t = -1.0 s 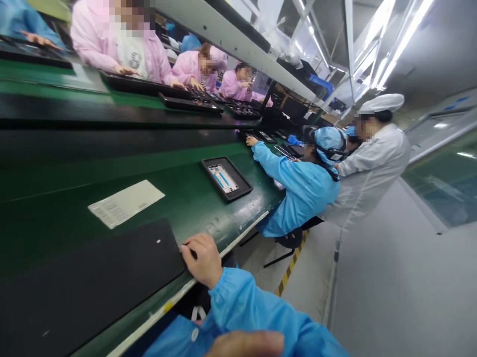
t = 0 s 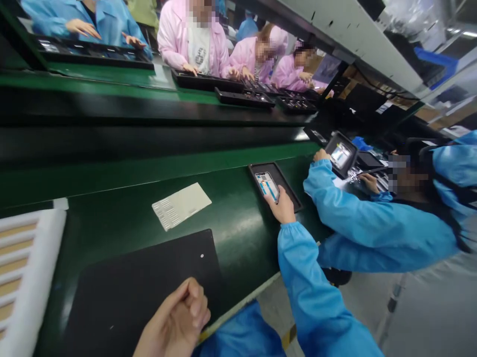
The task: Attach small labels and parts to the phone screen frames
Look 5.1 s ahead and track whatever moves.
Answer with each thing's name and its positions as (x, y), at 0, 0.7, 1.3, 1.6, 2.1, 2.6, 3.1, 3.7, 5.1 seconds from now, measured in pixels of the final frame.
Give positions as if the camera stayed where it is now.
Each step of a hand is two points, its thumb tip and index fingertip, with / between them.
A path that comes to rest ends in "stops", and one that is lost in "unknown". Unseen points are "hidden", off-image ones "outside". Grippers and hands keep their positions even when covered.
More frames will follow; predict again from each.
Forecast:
silver phone frame with blue strips: (268, 187) (258, 201) (148, 304) (159, 284) (183, 260) (182, 262) (183, 262) (184, 262) (180, 254)
black plastic tray: (274, 188) (274, 188) (268, 190) (151, 159) (104, 169) stops
right hand: (269, 196)/(278, 188) (272, 206)/(278, 187) (257, 200)/(263, 195) (188, 169)/(194, 165) (195, 218)/(186, 211) (190, 220)/(187, 220) (193, 214)/(191, 214) (189, 217)/(195, 216) (191, 254)/(186, 239)

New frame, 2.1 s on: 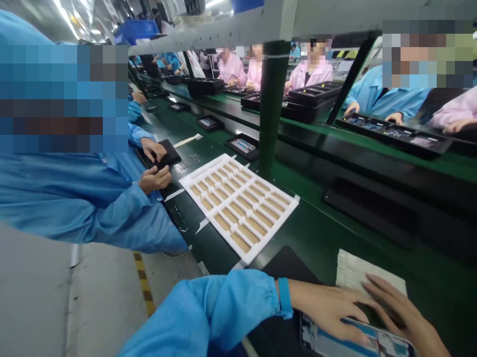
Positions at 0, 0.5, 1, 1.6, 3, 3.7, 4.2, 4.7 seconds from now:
silver phone frame with blue strips: (354, 340) (339, 329) (340, 331) (340, 332) (377, 349) outside outside (379, 356)
white label sheet: (370, 278) (380, 283) (372, 278) (370, 280) (410, 304) stops
left hand: (374, 351)/(363, 344) (359, 328)/(348, 320) (356, 327)/(345, 318) (358, 328)/(345, 320) (363, 346)/(378, 353) (373, 355)/(372, 352) (367, 350)/(370, 349) (355, 344)/(376, 353)
right hand: (378, 308)/(369, 285) (373, 305)/(366, 298) (383, 305)/(377, 300) (379, 304)/(382, 308) outside/(408, 356) outside outside outside

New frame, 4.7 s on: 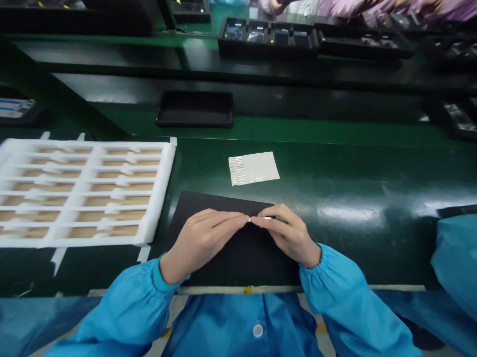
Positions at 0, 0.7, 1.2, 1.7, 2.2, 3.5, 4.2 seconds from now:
silver phone frame with blue strips: (250, 219) (232, 221) (231, 223) (236, 223) (221, 236) (223, 237) (228, 244)
left hand: (238, 226)/(248, 219) (242, 204)/(249, 203) (240, 206)/(246, 204) (233, 216)/(245, 212) (218, 235)/(223, 229) (217, 239)/(222, 235) (217, 245)/(230, 235)
right hand: (269, 222)/(250, 219) (254, 181)/(253, 184) (253, 184)/(252, 186) (261, 200)/(276, 187) (236, 234)/(235, 226) (247, 245)/(224, 238) (250, 249)/(236, 242)

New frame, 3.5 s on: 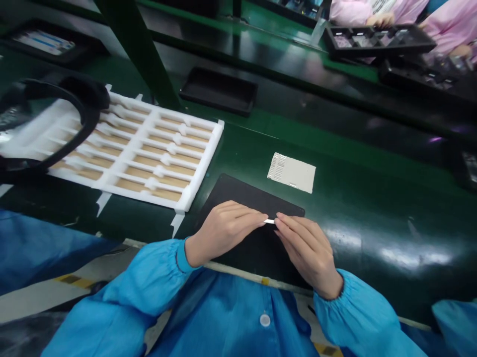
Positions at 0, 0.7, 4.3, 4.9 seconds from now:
silver phone frame with blue strips: (269, 221) (271, 227) (155, 157) (155, 157)
left hand: (261, 222)/(264, 220) (259, 227)/(269, 222) (328, 265)/(300, 178) (296, 209)/(297, 192)
right hand: (282, 235)/(273, 222) (281, 241)/(279, 229) (321, 198)/(315, 179) unknown

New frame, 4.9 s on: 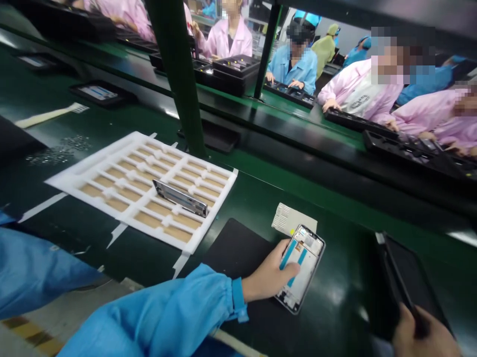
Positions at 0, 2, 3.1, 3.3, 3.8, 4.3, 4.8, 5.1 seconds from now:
silver phone frame with yellow tab: (300, 269) (288, 221) (282, 213) (282, 213) (280, 273) (289, 280) (286, 279) (285, 277)
white label sheet: (294, 221) (294, 221) (300, 222) (304, 231) stops
left hand: (302, 267)/(302, 247) (291, 216)/(289, 209) (281, 208)/(281, 204) (282, 208)/(281, 202) (271, 273)/(288, 263) (276, 283)/(289, 277) (271, 276)/(280, 278) (271, 276)/(281, 279)

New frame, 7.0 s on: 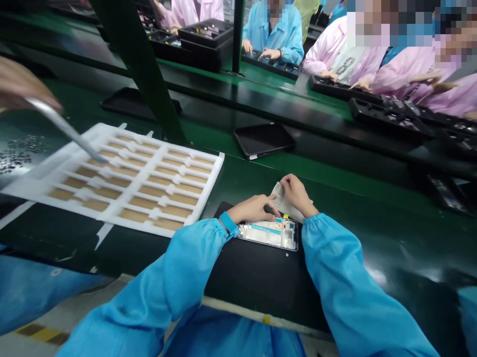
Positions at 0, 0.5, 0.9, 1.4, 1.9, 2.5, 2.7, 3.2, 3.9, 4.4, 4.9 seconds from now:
silver phone frame with yellow tab: (268, 232) (267, 231) (263, 237) (266, 227) (272, 241) (270, 243) (266, 243) (262, 247) stops
left hand: (275, 221)/(281, 218) (275, 220)/(280, 216) (272, 220)/(278, 220) (270, 216)/(278, 216) (262, 240)/(273, 240) (257, 244)/(267, 241) (251, 243)/(263, 239) (252, 250)/(262, 247) stops
right hand: (284, 180)/(282, 183) (285, 172)/(281, 170) (253, 158)/(242, 149) (277, 172)/(274, 170) (284, 210)/(280, 207) (284, 237)/(280, 236) (280, 245)/(276, 243) (270, 253)/(265, 249) (273, 259)/(267, 245) (270, 252)/(264, 251) (272, 255)/(265, 250)

